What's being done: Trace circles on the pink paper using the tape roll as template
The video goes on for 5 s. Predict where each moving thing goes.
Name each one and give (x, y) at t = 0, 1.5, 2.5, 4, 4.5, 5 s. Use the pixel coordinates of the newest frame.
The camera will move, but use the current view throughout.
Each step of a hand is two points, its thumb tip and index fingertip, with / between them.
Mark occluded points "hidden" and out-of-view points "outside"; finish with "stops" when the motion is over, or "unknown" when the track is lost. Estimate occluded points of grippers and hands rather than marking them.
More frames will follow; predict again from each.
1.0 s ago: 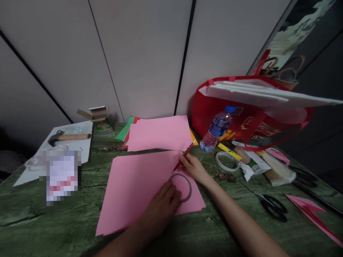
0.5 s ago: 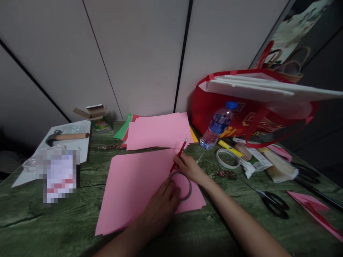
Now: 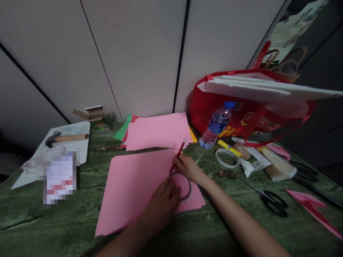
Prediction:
red pencil: (177, 157) (200, 162) (219, 198) (206, 233) (185, 233) (208, 225)
left hand: (175, 197)/(179, 191) (176, 198)/(180, 187) (176, 198)/(180, 187) (183, 192)/(187, 187) (183, 190)/(184, 189) (183, 192)/(182, 190)
right hand: (173, 158)/(175, 165) (193, 163)/(192, 169) (206, 197)/(203, 203) (195, 225)/(185, 224) (179, 217)/(171, 215) (195, 216)/(188, 217)

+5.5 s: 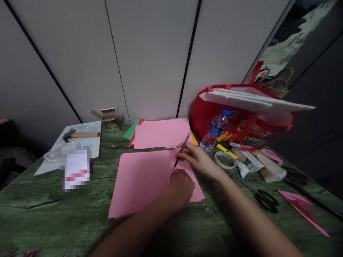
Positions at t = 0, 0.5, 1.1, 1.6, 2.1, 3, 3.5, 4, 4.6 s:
thin tape roll: (182, 181) (182, 183) (181, 181) (182, 180) (181, 182) (134, 175) (139, 170) (161, 178) (162, 178)
red pencil: (182, 151) (164, 165) (170, 153) (177, 148) (194, 156) (201, 188) (202, 185) (195, 156) (188, 163)
stack of pink paper sheets: (154, 181) (154, 181) (154, 181) (154, 181) (154, 181) (157, 179) (161, 175) stops
left hand: (185, 188)/(186, 182) (185, 196)/(185, 185) (184, 190)/(185, 181) (182, 189)/(185, 181) (177, 192)/(177, 193) (128, 185)/(131, 183) (133, 178)/(136, 178) (152, 190)/(158, 192) (155, 189)/(160, 183)
right hand: (179, 155)/(177, 149) (165, 168)/(159, 166) (170, 156)/(167, 153) (175, 150)/(177, 151) (188, 154)/(185, 152) (188, 200)/(192, 181) (188, 198)/(194, 180) (197, 152)/(189, 148) (187, 159)/(184, 166)

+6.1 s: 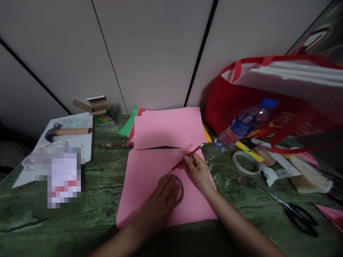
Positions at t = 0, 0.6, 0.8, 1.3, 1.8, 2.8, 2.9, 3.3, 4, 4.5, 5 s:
red pencil: (185, 159) (184, 159) (184, 159) (184, 159) (188, 159) (195, 165) (199, 171) (208, 184) (213, 206) (207, 231) (205, 238)
left hand: (171, 200)/(180, 187) (173, 201)/(181, 187) (171, 201)/(182, 188) (171, 201)/(182, 188) (169, 201)/(183, 188) (172, 200)/(183, 190) (174, 199)/(183, 189) (178, 200)/(183, 189) (180, 201)/(183, 191) (180, 201)/(184, 192) (179, 201)/(184, 197)
right hand: (185, 156)/(183, 153) (183, 158)/(182, 153) (182, 158)/(182, 154) (183, 157)/(182, 153) (185, 157)/(184, 152) (190, 165)/(188, 168) (194, 170)/(191, 172) (201, 182)/(196, 185) (201, 199)/(198, 202) (196, 215)/(188, 216) (192, 221)/(186, 223)

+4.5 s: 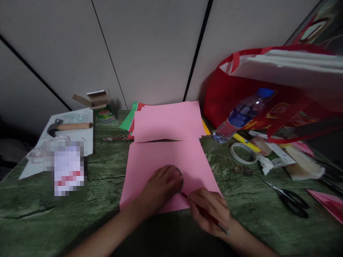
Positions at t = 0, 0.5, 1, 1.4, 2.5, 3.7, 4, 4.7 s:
red pencil: (204, 212) (202, 218) (201, 222) (189, 227) (196, 152) (159, 153) (170, 146) (201, 185)
left hand: (179, 188)/(183, 180) (178, 189)/(183, 185) (168, 181)/(182, 184) (174, 182)/(180, 184) (174, 189)/(180, 186) (172, 192)/(180, 179) (173, 185)/(177, 184) (162, 174)/(180, 168)
right hand: (193, 199)/(187, 200) (190, 204)/(185, 206) (188, 208)/(183, 209) (179, 219)/(172, 213) (190, 152)/(191, 156) (156, 156)/(160, 161) (164, 148)/(164, 153) (190, 185)/(185, 184)

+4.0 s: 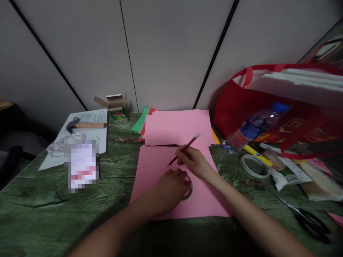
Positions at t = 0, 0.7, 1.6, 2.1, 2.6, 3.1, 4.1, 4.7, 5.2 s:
thin tape roll: (180, 187) (180, 187) (179, 186) (179, 187) (178, 185) (179, 186) (158, 188) (152, 191) (153, 190)
red pencil: (183, 150) (215, 192) (177, 168) (166, 171) (170, 181) (210, 184) (172, 199) (175, 192) (175, 190)
left hand: (184, 189)/(187, 189) (172, 177)/(190, 174) (173, 174)/(186, 170) (175, 183)/(189, 166) (176, 177)/(191, 168) (174, 172)/(189, 165) (134, 179)/(138, 169) (135, 179)/(139, 174) (137, 181)/(140, 174)
right hand: (176, 152)/(176, 157) (204, 191)/(198, 189) (169, 171)/(170, 173) (162, 176)/(162, 176) (163, 188)/(166, 190) (203, 185)/(195, 181) (170, 210)/(165, 216) (161, 209)/(165, 193) (165, 197)/(167, 193)

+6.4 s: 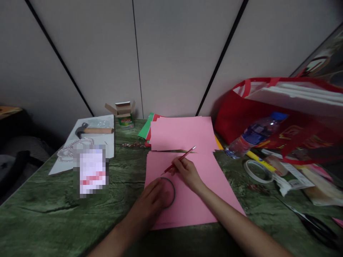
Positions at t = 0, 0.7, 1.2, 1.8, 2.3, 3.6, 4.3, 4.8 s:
red pencil: (178, 161) (170, 160) (170, 160) (183, 165) (196, 181) (207, 215) (193, 246) (169, 254)
left hand: (161, 202)/(170, 196) (158, 200)/(169, 190) (162, 201)/(168, 188) (162, 200)/(168, 185) (168, 200)/(172, 185) (157, 194)/(174, 191) (159, 194)/(171, 191) (162, 198)/(171, 190)
right hand: (173, 158)/(172, 166) (164, 160)/(165, 166) (163, 161)/(166, 168) (177, 164)/(177, 173) (187, 178)/(184, 188) (193, 209)/(186, 207) (179, 235)/(169, 227) (159, 231)/(152, 220)

